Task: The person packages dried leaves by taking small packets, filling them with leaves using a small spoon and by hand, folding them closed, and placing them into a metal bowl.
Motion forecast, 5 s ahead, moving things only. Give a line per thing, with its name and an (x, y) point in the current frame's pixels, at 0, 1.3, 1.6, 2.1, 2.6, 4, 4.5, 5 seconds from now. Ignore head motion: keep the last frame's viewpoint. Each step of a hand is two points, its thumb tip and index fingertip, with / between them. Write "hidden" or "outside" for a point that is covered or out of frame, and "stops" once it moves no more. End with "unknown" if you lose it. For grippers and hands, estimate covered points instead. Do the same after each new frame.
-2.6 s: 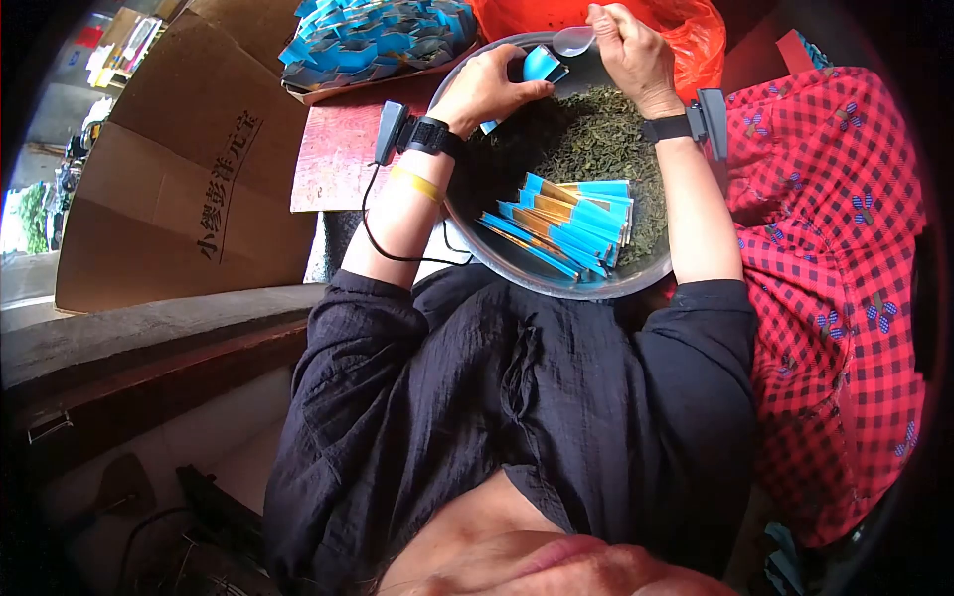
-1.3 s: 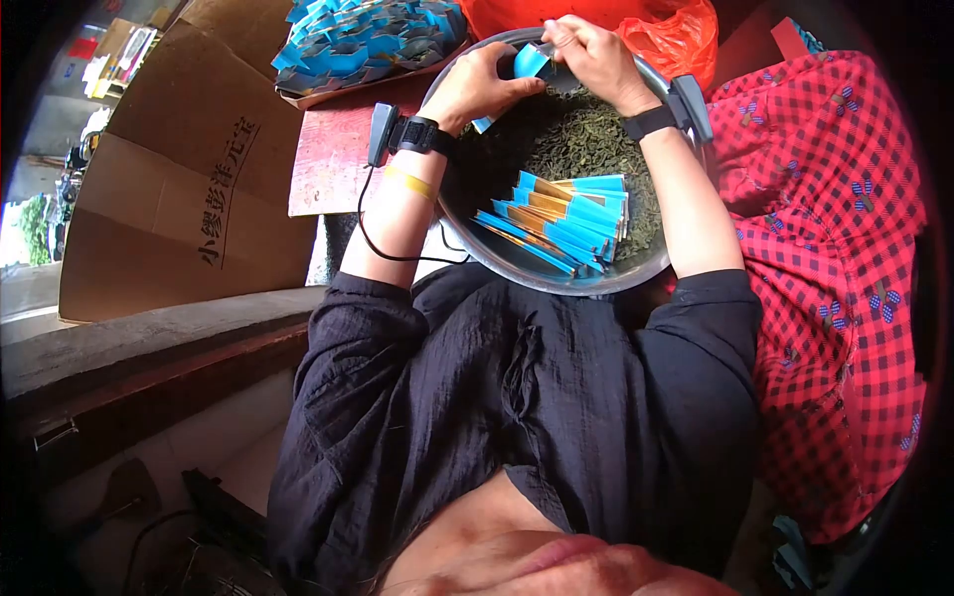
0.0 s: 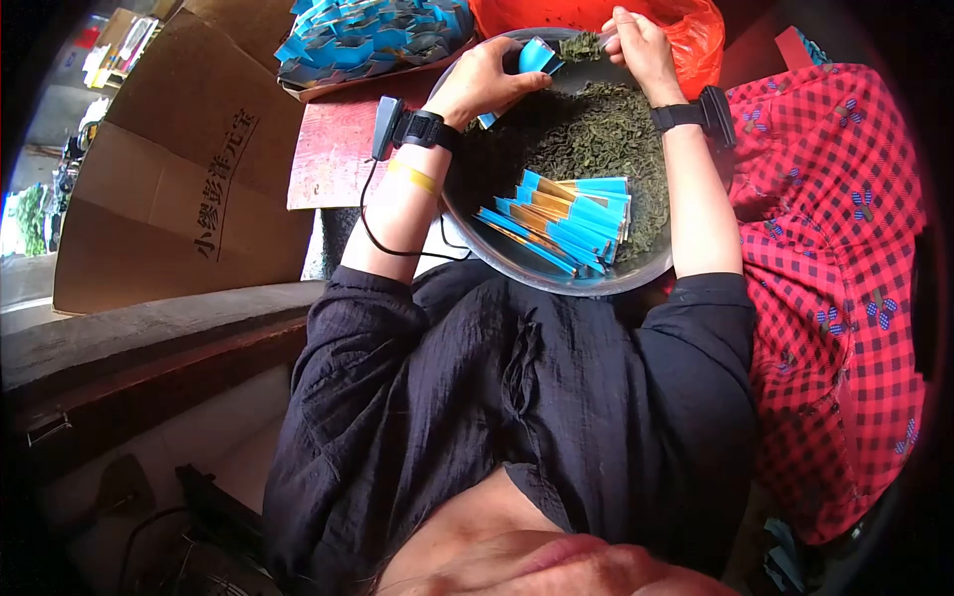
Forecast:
clear plastic spoon: (583, 46) (570, 87) (569, 98) stops
left hand: (545, 81)/(525, 58) (547, 85)/(529, 64) (546, 86)/(530, 63) (542, 86)/(534, 83) (549, 83)/(535, 83) (538, 58)/(533, 56) (537, 50)/(533, 63) (538, 56)/(532, 71)
right hand: (612, 12)/(604, 29) (573, 62)/(576, 60) (558, 77)/(545, 58) (552, 55)/(547, 40) (551, 61)/(546, 39) (552, 63)/(549, 54) (553, 60)/(553, 54) (549, 76)/(542, 73)

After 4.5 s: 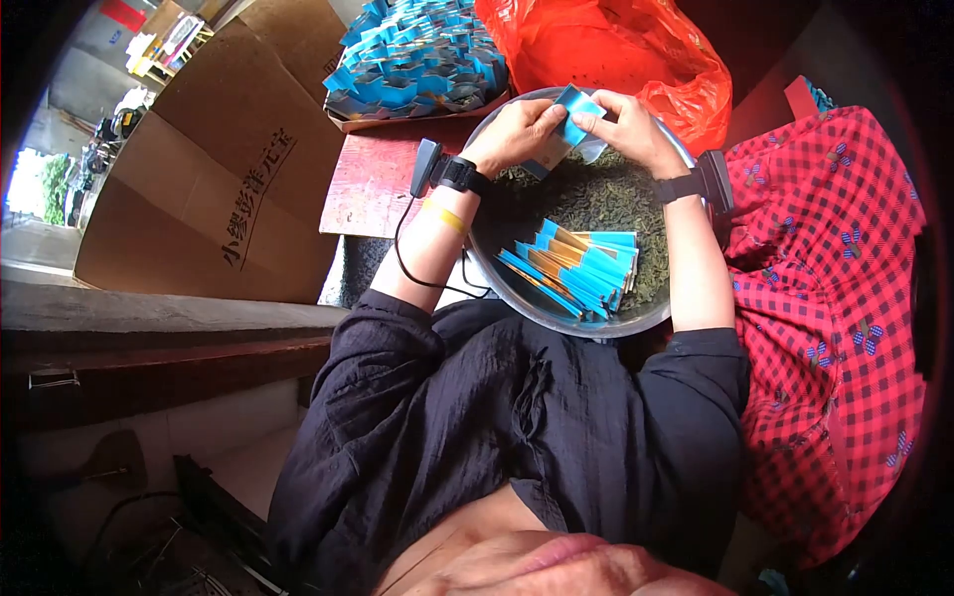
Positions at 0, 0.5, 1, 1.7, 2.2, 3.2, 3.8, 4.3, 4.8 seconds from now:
blue and gold packet: (566, 125) (567, 128) (566, 129) (557, 134) (546, 139) (554, 64) (465, 64) hidden hidden
left hand: (564, 109)/(560, 120) (564, 114)/(559, 128) (563, 113)/(556, 123) (539, 74)/(543, 66) (619, 469)/(703, 489) (479, 140)/(503, 125) (461, 53)/(476, 48) unknown
right hand: (577, 119)/(578, 114) (573, 134)/(567, 131) (599, 93)/(608, 107) (592, 106)/(587, 90) (577, 105)/(571, 92) (553, 79)/(551, 73) (481, 48)/(476, 37) unknown

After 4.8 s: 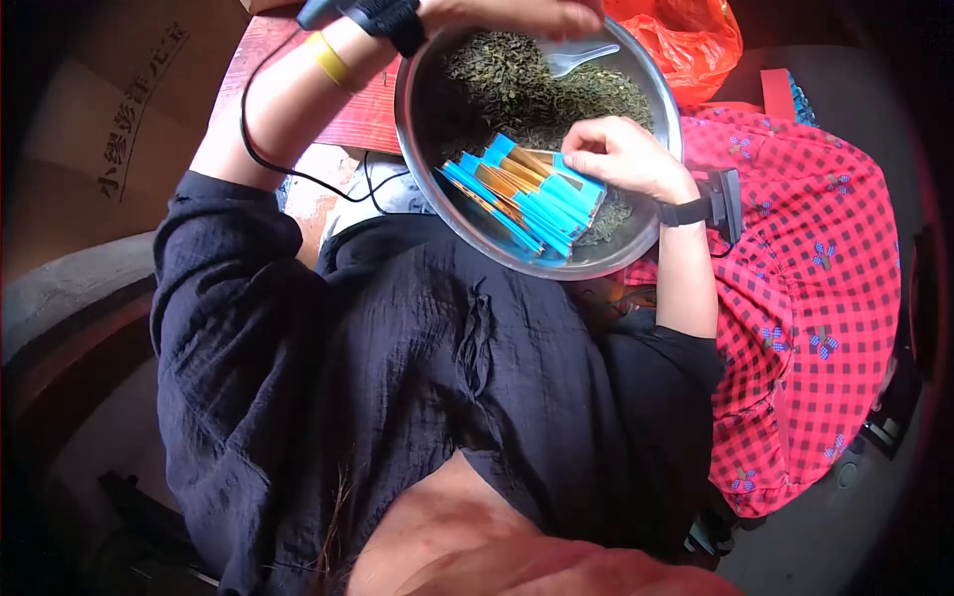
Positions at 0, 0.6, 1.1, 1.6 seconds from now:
clear plastic spoon: (572, 60) (563, 46) (554, 34) (544, 50)
blue and gold packet: hidden (588, 54) outside outside

